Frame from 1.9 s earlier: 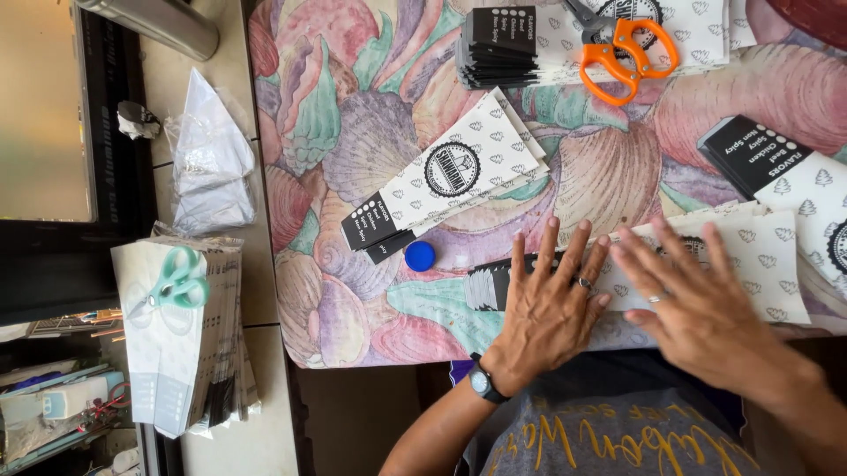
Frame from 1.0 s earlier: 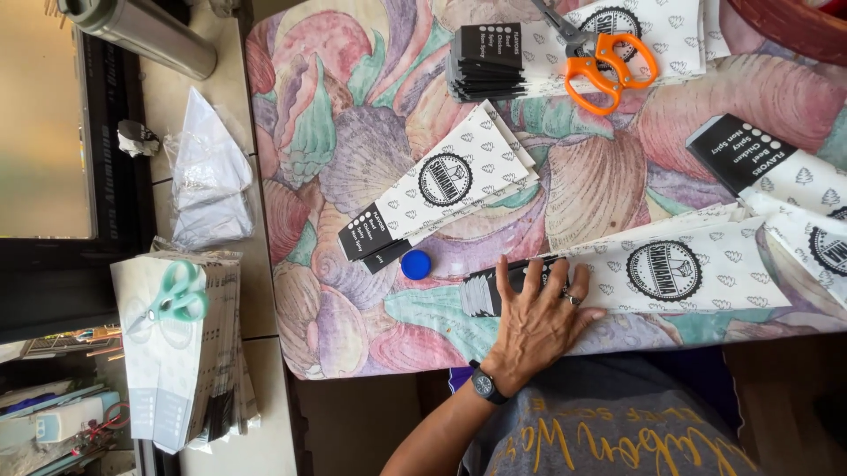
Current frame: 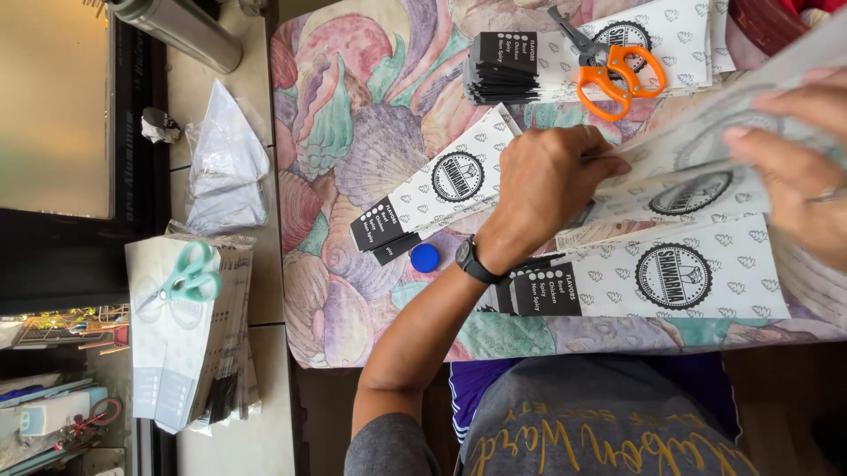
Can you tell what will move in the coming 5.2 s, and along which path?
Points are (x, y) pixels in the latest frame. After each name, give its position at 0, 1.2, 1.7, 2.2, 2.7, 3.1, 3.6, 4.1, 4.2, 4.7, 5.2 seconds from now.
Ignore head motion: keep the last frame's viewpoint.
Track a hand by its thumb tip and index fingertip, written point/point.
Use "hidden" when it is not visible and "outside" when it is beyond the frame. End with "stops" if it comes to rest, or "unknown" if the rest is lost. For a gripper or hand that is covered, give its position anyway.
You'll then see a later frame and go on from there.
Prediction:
white and black shawarma paper wrapper: (721, 132) (520, 94) (698, 232) (647, 263) (635, 264) (633, 267) (632, 279) (641, 278) stops
white and black shawarma paper wrapper: hidden hidden (724, 188) (724, 188) (724, 188) (724, 188) (724, 188) (724, 188) (724, 188) (724, 188) (745, 178)
left hand: (623, 159)/(607, 166) (522, 129)/(528, 114) (589, 285)/(597, 271) (591, 309)/(592, 285) (618, 334)/(592, 247) (594, 311)/(590, 260) (572, 317)/(566, 272) (593, 302)/(584, 246) (593, 304)/(583, 247) (609, 235)/(643, 206) (658, 159)/(663, 146)

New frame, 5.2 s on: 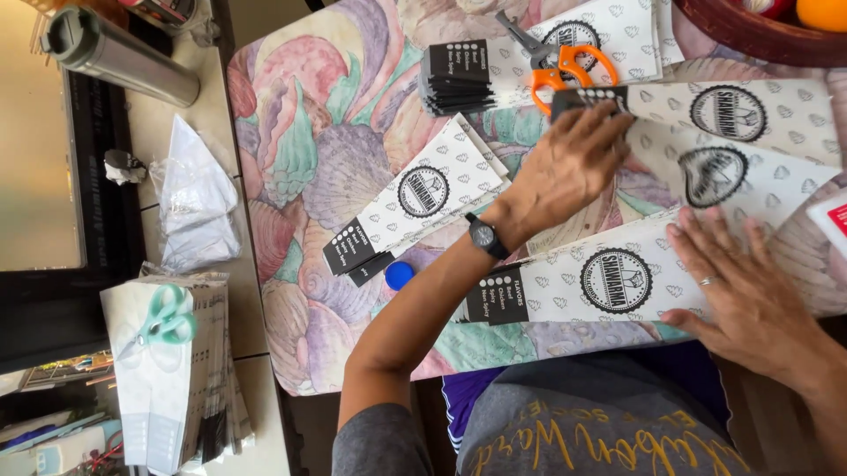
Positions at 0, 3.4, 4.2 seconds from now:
white and black shawarma paper wrapper: (708, 111) (691, 232) (699, 219)
white and black shawarma paper wrapper: (701, 169) (592, 209) (592, 209)
left hand: (618, 156)/(621, 143) (568, 324)/(550, 278) (564, 316)/(531, 260)
right hand: (664, 321)/(674, 226) (718, 184)/(687, 154) (608, 301)/(609, 299)

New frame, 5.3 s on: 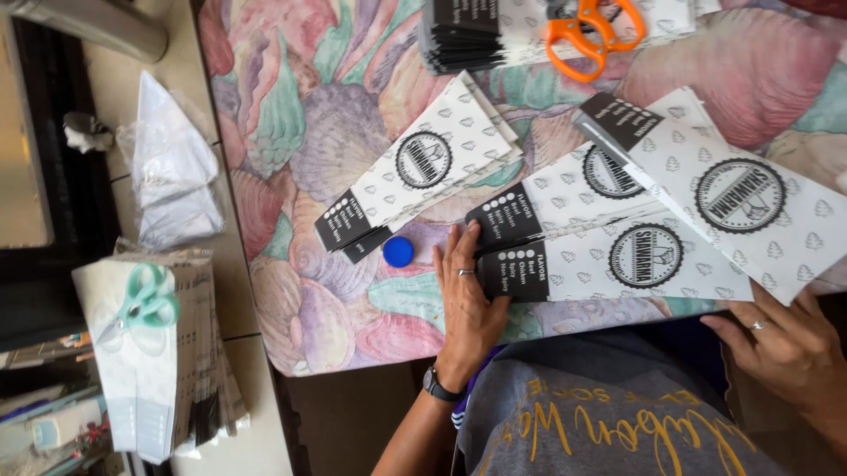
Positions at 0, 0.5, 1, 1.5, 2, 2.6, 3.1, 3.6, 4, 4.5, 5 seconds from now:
white and black shawarma paper wrapper: (721, 188) (712, 156) (703, 154) (666, 218) (641, 240) (641, 231) (641, 234) (642, 259) stops
white and black shawarma paper wrapper: (596, 178) (596, 178) (596, 178) (596, 178) (596, 178) (596, 178) (596, 178) (596, 178) (596, 178) (596, 178) (610, 166)
left hand: (497, 291)/(475, 229) (517, 278)/(527, 286) (551, 307)/(527, 292) (537, 307)/(506, 293) (549, 275)/(546, 266) (551, 283)/(539, 233) (579, 319)/(543, 246) (570, 312)/(561, 241) (578, 274)/(558, 220) (546, 220)/(547, 207) (556, 231)/(536, 196)
right hand: (705, 321)/(728, 299) (774, 250)/(777, 259) (698, 208)/(710, 171) (728, 262)/(712, 248) (630, 339)/(614, 325) (603, 337)/(604, 282) (722, 300)/(781, 213) (679, 322)/(636, 213) (632, 307)/(613, 236) (609, 299)/(595, 232) (622, 316)/(626, 253)

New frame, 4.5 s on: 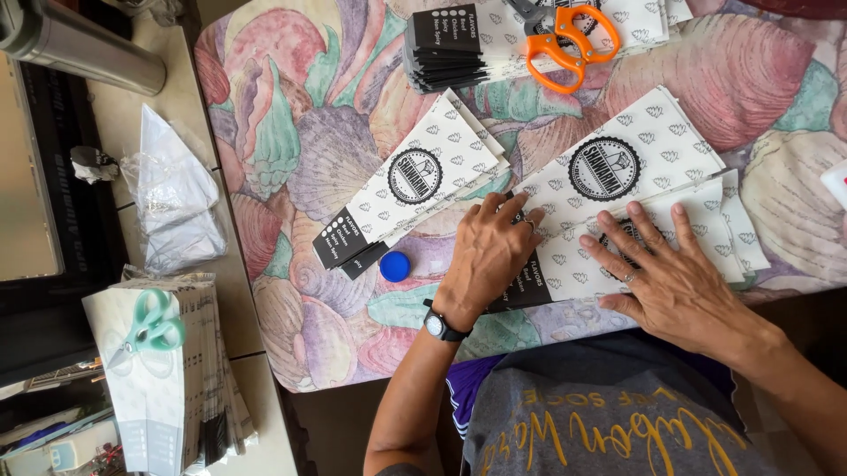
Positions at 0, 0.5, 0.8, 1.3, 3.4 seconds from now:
white and black shawarma paper wrapper: (597, 173) (592, 175) (600, 148) (626, 206) (705, 236)
left hand: (534, 229)/(535, 216) (545, 238)/(524, 205) (520, 181)/(516, 191) (535, 217)/(525, 207) (579, 299)/(543, 256)
right hand: (600, 303)/(582, 239) (612, 321)/(612, 258) (628, 300)/(629, 248) (661, 208)/(656, 213) (776, 236)/(749, 240)

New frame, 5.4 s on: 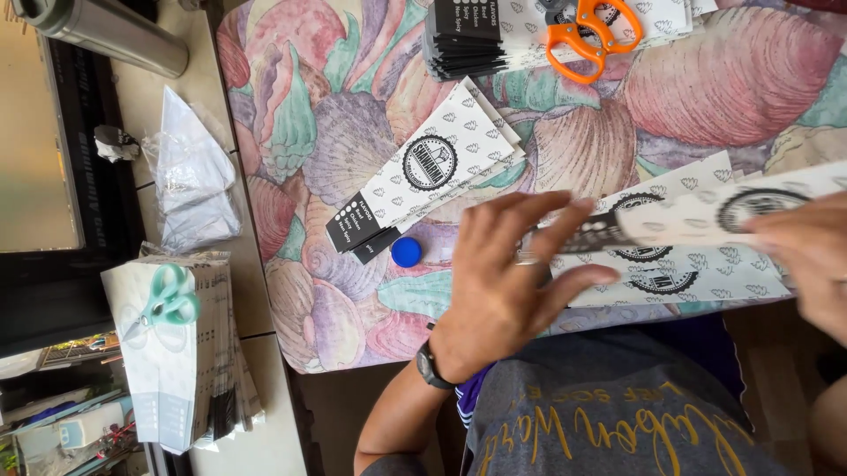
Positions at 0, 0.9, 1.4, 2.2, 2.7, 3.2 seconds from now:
white and black shawarma paper wrapper: (728, 218) (673, 226) (637, 203) (625, 225) (633, 234) (635, 220)
left hand: (608, 268)/(579, 213) (603, 258)/(590, 249) (535, 200)/(533, 202) (569, 310)/(525, 248) (567, 304)/(577, 192) (580, 293)/(568, 220)
right hand: (776, 240)/(757, 237) (663, 234)/(672, 223) unknown

